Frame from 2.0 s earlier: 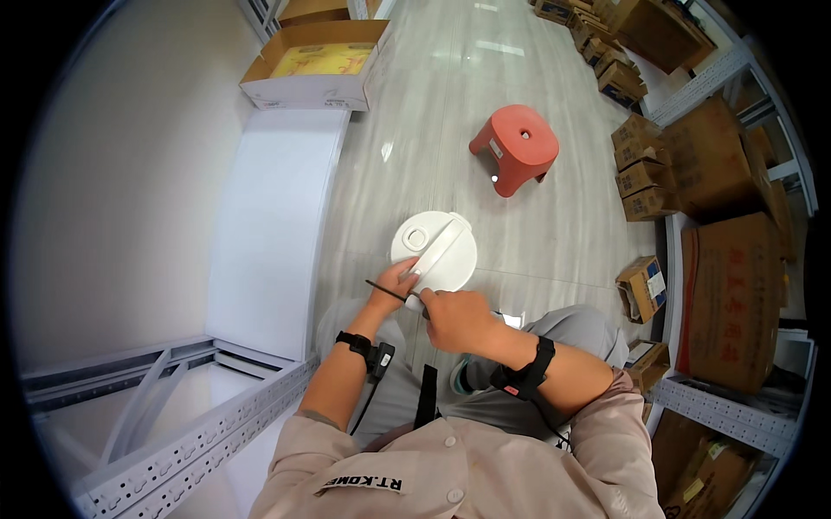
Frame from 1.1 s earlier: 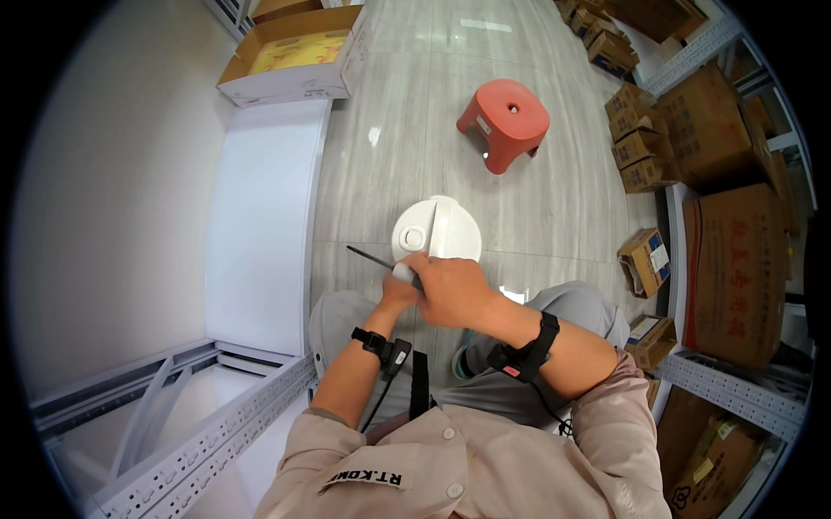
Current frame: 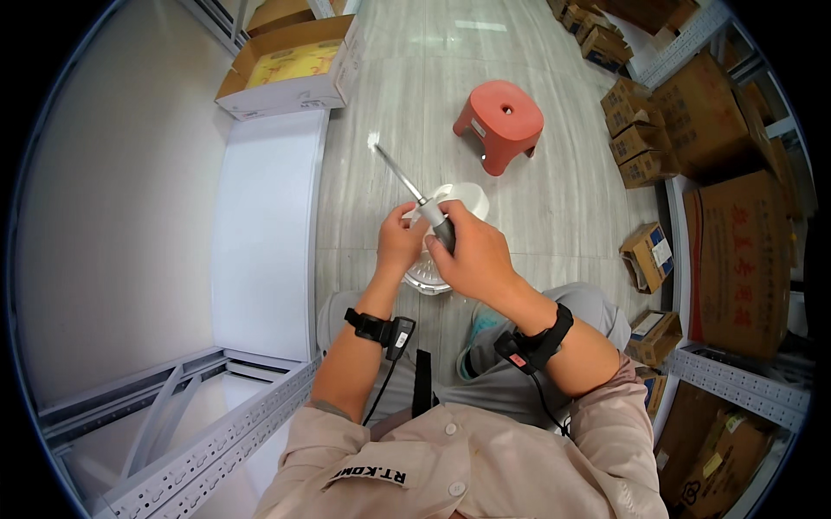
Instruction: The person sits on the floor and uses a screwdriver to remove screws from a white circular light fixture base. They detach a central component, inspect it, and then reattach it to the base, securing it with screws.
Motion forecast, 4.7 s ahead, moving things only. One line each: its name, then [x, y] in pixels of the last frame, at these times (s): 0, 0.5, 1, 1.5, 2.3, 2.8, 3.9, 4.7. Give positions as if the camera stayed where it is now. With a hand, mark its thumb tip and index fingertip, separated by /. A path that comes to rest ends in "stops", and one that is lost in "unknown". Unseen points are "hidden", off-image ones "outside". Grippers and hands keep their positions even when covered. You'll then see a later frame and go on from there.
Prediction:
gray-handled screwdriver: [423, 204] [396, 228] [438, 187] [454, 191] [425, 254] [473, 239] [447, 247] [448, 245]
white round plastic lid: [449, 213] [415, 217] [392, 252] [368, 196] [401, 208] [444, 221] [428, 230] [432, 226]
left hand: [419, 220]/[414, 209] [381, 235]/[409, 226] [336, 263]/[365, 248] [324, 261]/[352, 208] [383, 236]/[374, 223] [413, 230]/[407, 219] [406, 263]/[395, 241] [418, 255]/[386, 228]
right hand: [432, 239]/[441, 211] [409, 250]/[415, 228] [437, 214]/[453, 196] [427, 220]/[437, 206] [450, 281]/[445, 254] [486, 256]/[494, 239] [438, 253]/[456, 228] [441, 246]/[457, 224]

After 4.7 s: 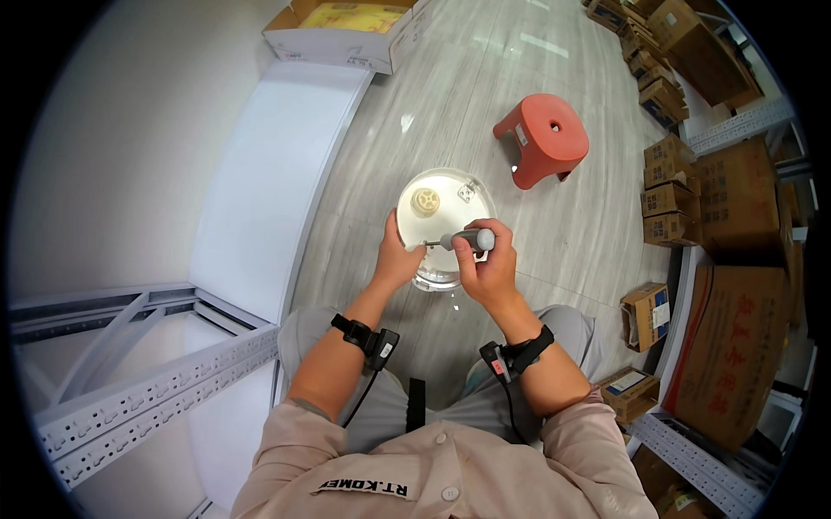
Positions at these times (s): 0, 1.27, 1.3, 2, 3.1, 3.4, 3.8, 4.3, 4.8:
gray-handled screwdriver: [460, 241] [455, 238] [454, 238] [443, 230] [440, 238] [437, 240] [434, 241] [430, 248] [446, 234]
left hand: [421, 243]/[395, 206] [424, 242]/[398, 204] [424, 242]/[398, 203] [424, 246]/[396, 206] [426, 250]/[400, 217] [425, 252]/[402, 220] [424, 251]/[399, 220] [421, 255]/[417, 240] [419, 247]/[421, 244]
right hand: [452, 241]/[476, 223] [440, 246]/[462, 225] [441, 247]/[460, 224] [435, 239]/[447, 202] [435, 248]/[436, 212] [436, 253]/[433, 215] [431, 256]/[429, 218] [428, 258]/[428, 216] [448, 247]/[454, 200]

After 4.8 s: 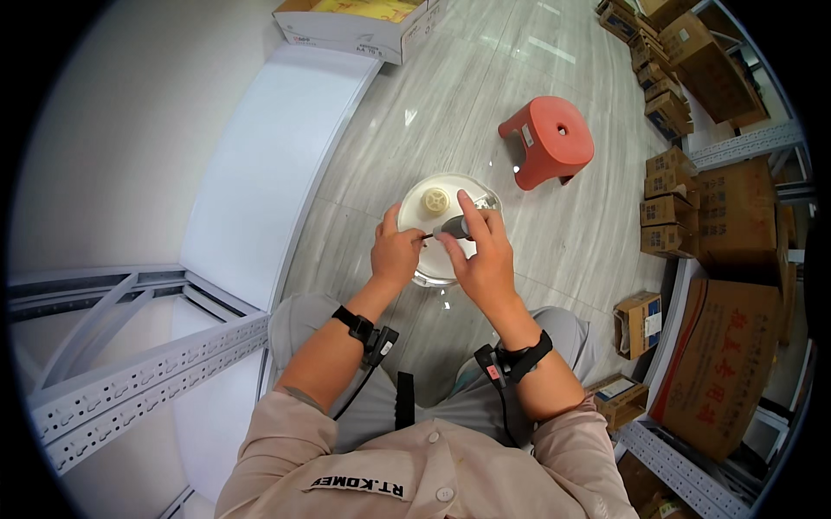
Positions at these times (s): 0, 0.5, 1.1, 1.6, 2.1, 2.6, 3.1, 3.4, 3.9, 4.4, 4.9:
gray-handled screwdriver: [451, 228] [461, 225] [474, 224] [461, 227] [455, 229] [447, 237] [409, 271] [406, 270] [408, 271] [409, 266] [409, 262]
left hand: [419, 241]/[421, 237] [422, 245]/[419, 241] [412, 221]/[415, 220] [420, 245]/[421, 242] [426, 249]/[432, 241] [426, 249]/[429, 243] [429, 252]/[433, 243] [428, 253]/[429, 241] [429, 254]/[430, 241] [429, 254]/[429, 243] [432, 258]/[432, 251]
right hand: [451, 242]/[461, 195] [458, 231]/[481, 191] [475, 225]/[508, 188] [459, 231]/[476, 196] [450, 236]/[462, 202] [445, 250]/[445, 216] [411, 303]/[395, 290] [405, 296]/[392, 283] [401, 295]/[390, 284] [407, 288]/[397, 276] [413, 274]/[407, 247]

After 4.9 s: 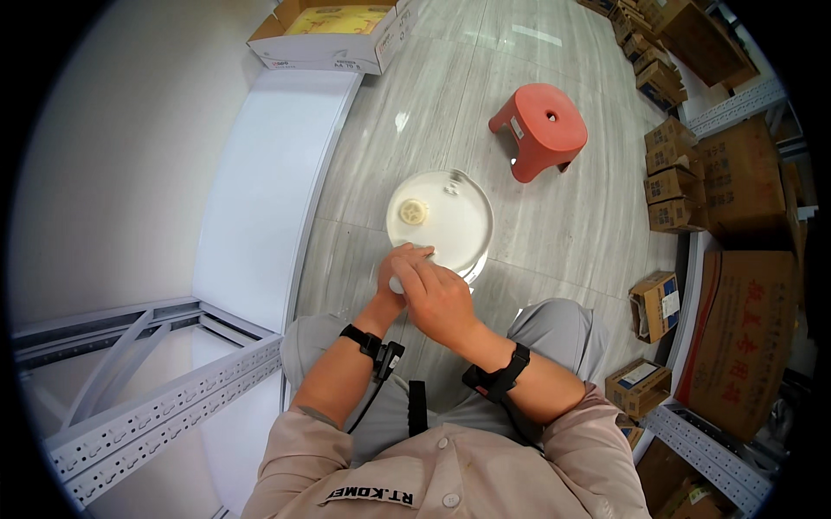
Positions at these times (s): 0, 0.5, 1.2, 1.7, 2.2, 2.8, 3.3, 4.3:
gray-handled screwdriver: [405, 275] [423, 272] [463, 267] [466, 260] [470, 263] [464, 258] [458, 263] [427, 266]
white round plastic lid: [440, 224] [445, 228] [427, 229] [419, 234] [419, 232] [423, 230] [430, 225] [433, 222]
left hand: [433, 266]/[433, 259] [434, 265]/[430, 261] [447, 264]/[445, 245] [451, 267]/[442, 227] [444, 269]/[440, 227] [446, 269]/[449, 243] [447, 263]/[446, 251] [446, 267]/[442, 259]
right hand: [411, 286]/[400, 262] [423, 284]/[419, 257] [459, 277]/[478, 270] [474, 274]/[480, 264] [478, 275]/[493, 264] [464, 269]/[475, 256] [453, 271]/[460, 246] [421, 290]/[411, 265]

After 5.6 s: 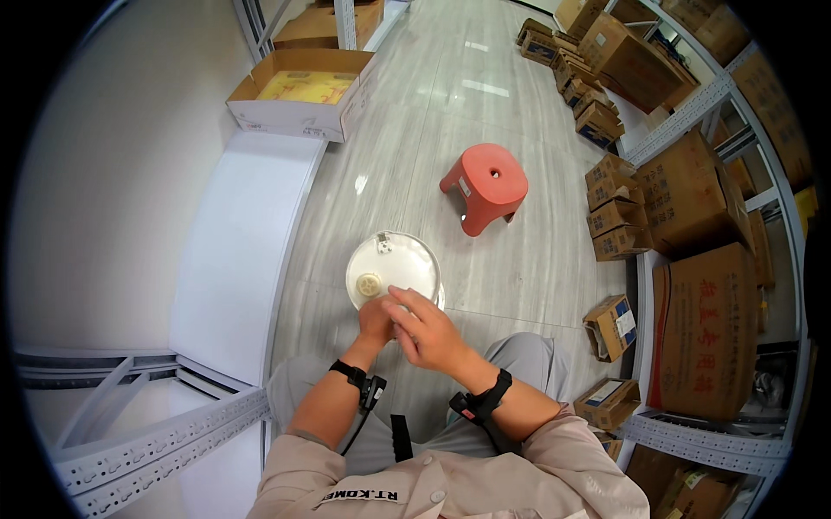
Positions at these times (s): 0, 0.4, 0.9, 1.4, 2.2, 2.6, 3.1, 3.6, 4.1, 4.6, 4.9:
gray-handled screwdriver: [404, 313] [406, 318] [403, 309] [410, 288] [436, 277] [429, 280] [440, 272] [441, 267] [444, 265] [438, 264] [434, 263]
white round plastic lid: [392, 278] [393, 277] [393, 276] [393, 278] [395, 280] [395, 280] [395, 281] [395, 286] [394, 308] [398, 308] [391, 295]
left hand: [405, 313]/[406, 306] [403, 309]/[402, 303] [405, 308]/[399, 304] [403, 309]/[398, 309] [404, 301]/[401, 299] [381, 295]/[386, 297] [406, 315]/[398, 305] [389, 311]/[374, 294] [377, 305]/[374, 285] [410, 313]/[383, 279] [405, 303]/[393, 279]
right hand: [395, 327]/[386, 302] [392, 325]/[390, 301] [400, 314]/[388, 292] [409, 301]/[415, 259] [432, 281]/[466, 245] [428, 284]/[463, 252] [438, 278]/[474, 247] [436, 272]/[469, 241] [437, 270]/[464, 236] [435, 271]/[452, 244] [434, 270]/[450, 243]

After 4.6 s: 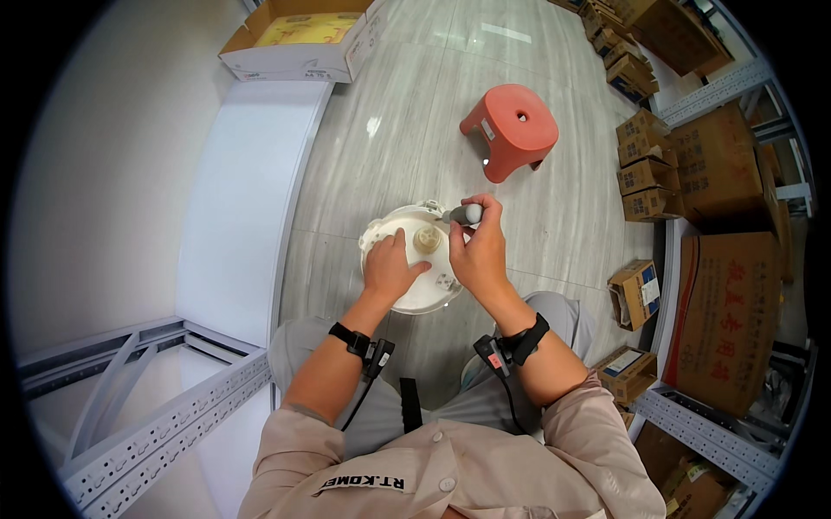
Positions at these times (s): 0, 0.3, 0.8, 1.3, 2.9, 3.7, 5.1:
gray-handled screwdriver: [458, 215] [453, 215] [455, 232] [459, 238] [441, 259] [449, 263] [452, 261]
white round plastic lid: [413, 261] [406, 247] stops
left hand: [426, 267]/[397, 229] [421, 255]/[407, 230] [435, 272]/[427, 255] [437, 268]/[435, 254] stops
right hand: [455, 223]/[474, 193] [453, 223]/[473, 193] [454, 230]/[481, 195] [456, 233]/[474, 209] [439, 261]/[446, 255] [451, 266]/[461, 251] [456, 266]/[455, 237]

